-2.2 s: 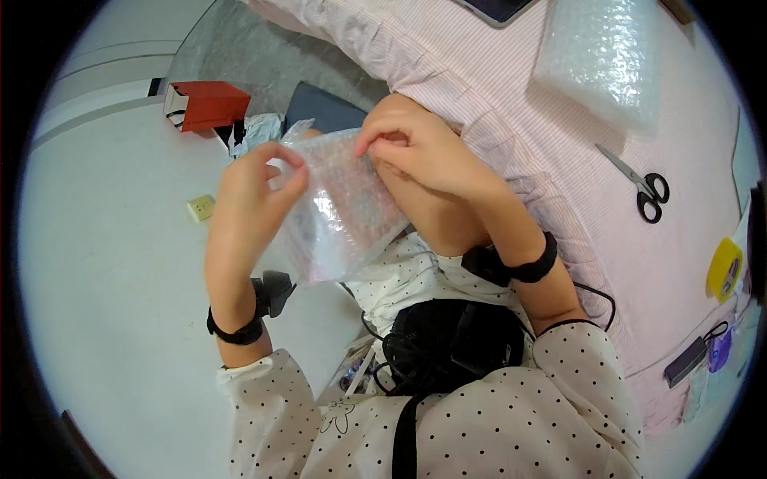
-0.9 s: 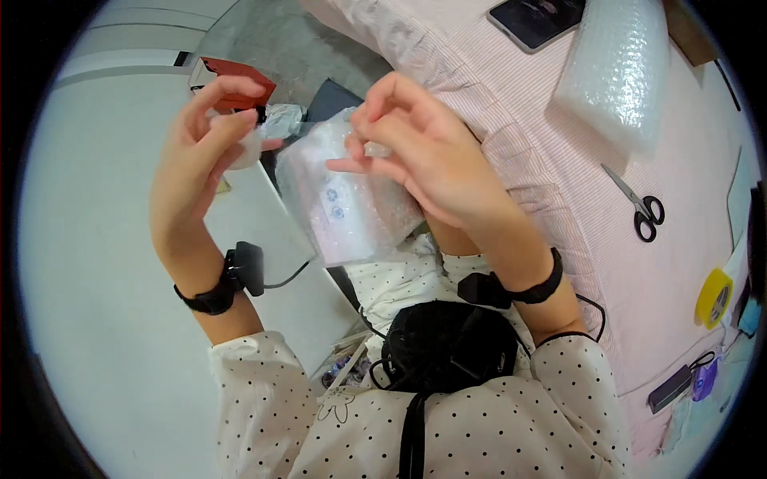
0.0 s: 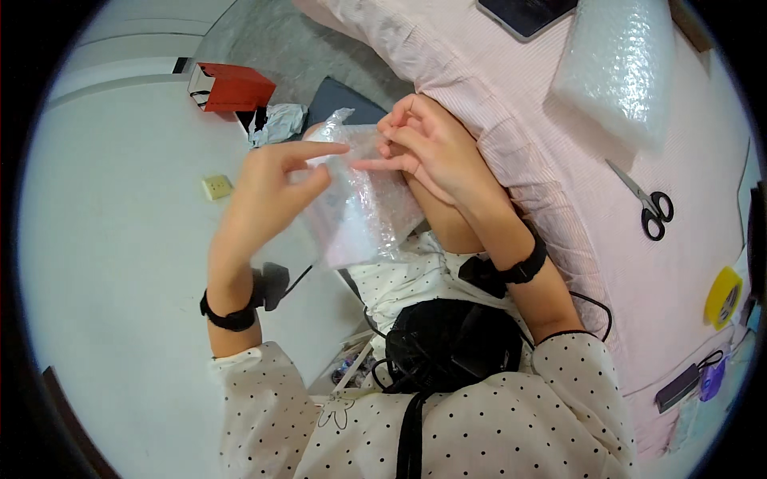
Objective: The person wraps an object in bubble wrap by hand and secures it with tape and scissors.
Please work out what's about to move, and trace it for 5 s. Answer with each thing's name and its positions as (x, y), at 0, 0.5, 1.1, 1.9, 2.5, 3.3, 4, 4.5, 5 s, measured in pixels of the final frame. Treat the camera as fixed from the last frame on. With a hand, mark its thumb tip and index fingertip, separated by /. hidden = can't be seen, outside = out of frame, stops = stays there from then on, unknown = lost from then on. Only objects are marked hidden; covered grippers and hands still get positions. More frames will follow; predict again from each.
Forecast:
bubble-wrapped pink and white package: (360, 195) (347, 191) (344, 192) (348, 194) (353, 195) (360, 193) stops
small clear tape roll: (235, 174) (203, 184) (251, 186) (294, 168) (297, 168) (292, 169) hidden hidden hidden
left hand: (321, 168)/(332, 137) (174, 167)/(178, 104) (218, 175)/(222, 108) (287, 152)/(300, 106) (301, 153)/(301, 111) (322, 148)/(308, 110) (352, 139)/(342, 91) (343, 138)/(332, 86) (349, 136)/(335, 89)
right hand: (390, 130)/(391, 121) (355, 203)/(351, 182) (341, 163)/(350, 168) (350, 171)/(351, 161) (353, 189)/(343, 178) (360, 168)/(362, 166) (372, 162)/(374, 156) (371, 140)/(385, 118) (384, 172)/(378, 162)

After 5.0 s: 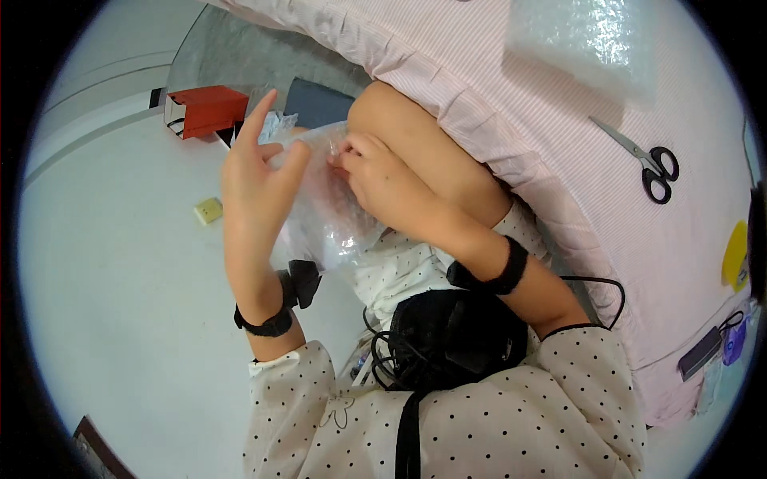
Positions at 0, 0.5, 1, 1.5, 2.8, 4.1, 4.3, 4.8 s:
left hand: (298, 148)/(277, 102) (293, 145)/(276, 98) (302, 143)/(277, 96) (330, 113)/(305, 64) (343, 95)/(329, 45) (350, 87)/(335, 45) stops
right hand: (350, 171)/(342, 163) (324, 210)/(320, 182) (326, 206)/(319, 176) (336, 198)/(332, 166) (339, 194)/(316, 165) (328, 176)/(313, 166) stops

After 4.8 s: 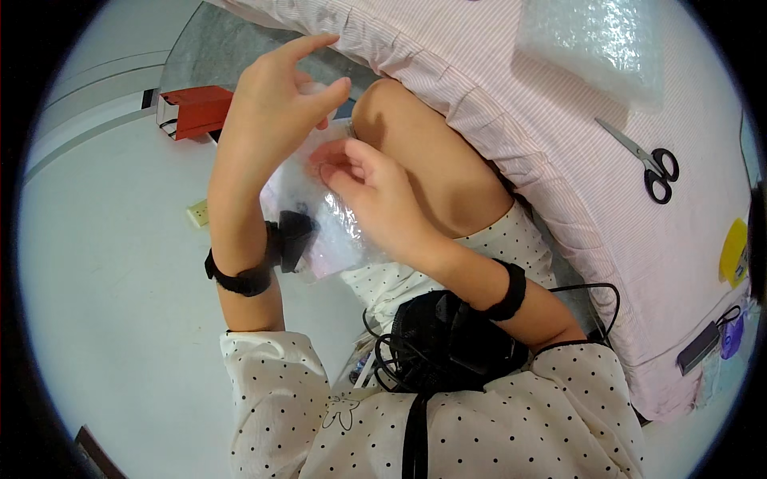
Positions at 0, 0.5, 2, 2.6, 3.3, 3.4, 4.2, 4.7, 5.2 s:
bubble-wrapped pink and white package: (321, 206) (328, 204) (309, 208) (297, 212) (284, 213) (288, 212) (291, 209) (295, 210) (286, 216)
black-handled scissors: (645, 158) (645, 158) (652, 161) (382, 269) (325, 222) (327, 225) (314, 225) stops
left hand: (350, 83)/(335, 39) (334, 99)/(322, 50) (291, 161)/(259, 136) (293, 163)/(262, 141) (284, 170)/(256, 149) (288, 170)/(260, 148) (279, 170)/(255, 151) (284, 172)/(256, 152) (281, 174)/(258, 156)
right hand: (327, 170)/(315, 160) (335, 182)/(326, 162) (666, 186)/(675, 171) (402, 301)/(397, 287) (340, 222)/(371, 270) (342, 233)/(377, 272) (323, 228)/(359, 271) (319, 237)/(363, 278) (320, 237)/(362, 275)

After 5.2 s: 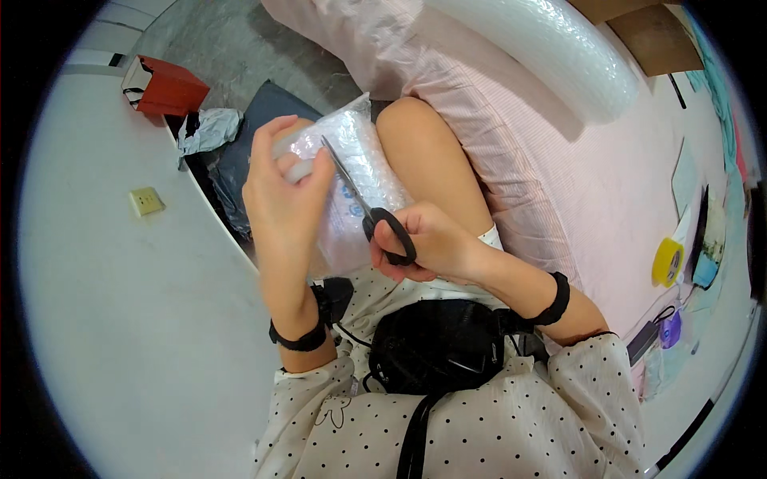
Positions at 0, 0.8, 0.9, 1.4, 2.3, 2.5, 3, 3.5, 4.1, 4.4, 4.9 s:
bubble-wrapped pink and white package: (344, 187) (346, 182) (347, 183) (364, 183) (347, 187) (352, 179) (362, 185) (350, 169) stops
small clear tape roll: (298, 170) (293, 177) (293, 179) hidden hidden hidden (198, 266) (228, 261) (340, 258) stops
black-handled scissors: (366, 207) (357, 209) (358, 212) (573, 178) (594, 171) stops
left hand: (321, 150)/(293, 125) (316, 155)/(290, 133) (315, 155)/(288, 134) (329, 182)/(364, 127) (289, 199)/(296, 138) (240, 213)/(242, 156) (178, 240)/(176, 199) (214, 227)/(218, 209) (351, 229)/(340, 192) (367, 281)/(376, 246) (360, 249)/(362, 201)
right hand: (364, 221)/(390, 270) (353, 232)/(383, 266) (354, 235)/(384, 267) (559, 197)/(557, 196) (409, 211)/(400, 153) (369, 209)/(360, 153) (370, 129)/(353, 106) (459, 140)/(457, 121) (421, 235)/(405, 212) (409, 267)/(399, 254) (407, 215)/(408, 202)

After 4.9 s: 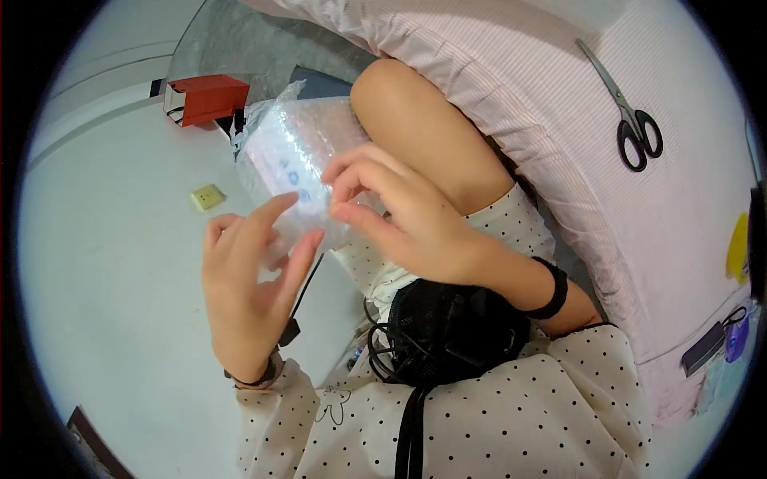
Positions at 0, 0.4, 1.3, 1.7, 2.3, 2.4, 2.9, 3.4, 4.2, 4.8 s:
bubble-wrapped pink and white package: (306, 164) (306, 164) (314, 161) (313, 161) (314, 162) (315, 162) (317, 159) (320, 156) stops
small clear tape roll: (273, 254) (246, 224) (285, 218) (284, 215) (292, 219) (294, 220) (295, 211) hidden hidden hidden
left hand: (306, 241)/(284, 204) (286, 211)/(279, 187) (323, 202)/(325, 171) (318, 201)/(322, 169) (313, 204)/(326, 170) (312, 207)/(327, 173) (307, 204)/(325, 161) (297, 193)/(325, 160) (312, 176)/(323, 159) (339, 174)/(323, 159)
right hand: (343, 204)/(345, 189) (334, 182)/(335, 182) (347, 181)/(350, 177) (356, 213)/(349, 208) (351, 201)/(347, 204) (359, 195)/(357, 196) (360, 207)/(344, 186) (330, 232)/(331, 240) (357, 203)/(355, 204) (370, 169)/(368, 181)

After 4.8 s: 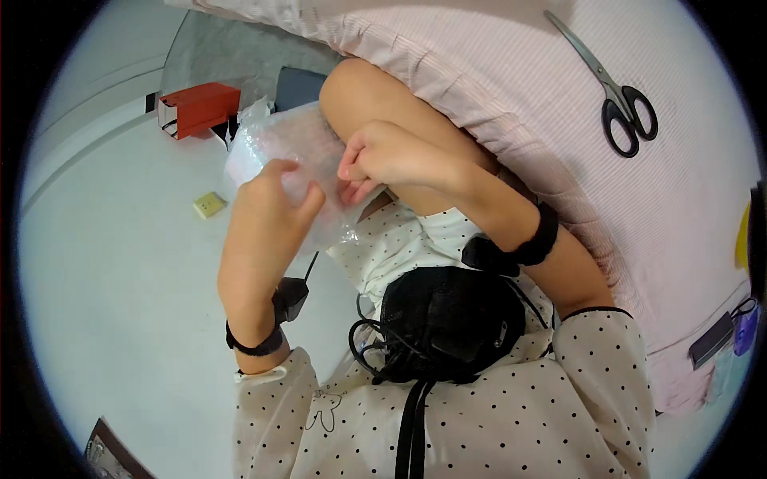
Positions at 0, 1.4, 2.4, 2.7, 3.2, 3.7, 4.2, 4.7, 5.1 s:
small clear tape roll: hidden hidden (272, 241) (274, 243) (276, 244) (273, 242) (274, 243) (250, 267) hidden
black-handled scissors: (614, 91) (614, 91) (614, 91) (612, 75) (613, 115) (358, 275) (330, 251) (377, 266) (644, 105)
left hand: (309, 185)/(295, 171) (295, 191)/(281, 180) (285, 212)/(277, 215) (291, 223)/(279, 220) (291, 227)/(279, 226) (285, 223)/(275, 225) (284, 223)/(276, 226) (259, 245)/(254, 245) (307, 238)/(306, 197)
right hand: (344, 173)/(345, 185) (344, 248)/(333, 229) (400, 200)/(378, 163) (627, 117)/(636, 99) (641, 147)/(648, 123) (362, 297)/(397, 310) (335, 278)/(363, 286) (378, 284)/(383, 279) (676, 150)/(689, 141)

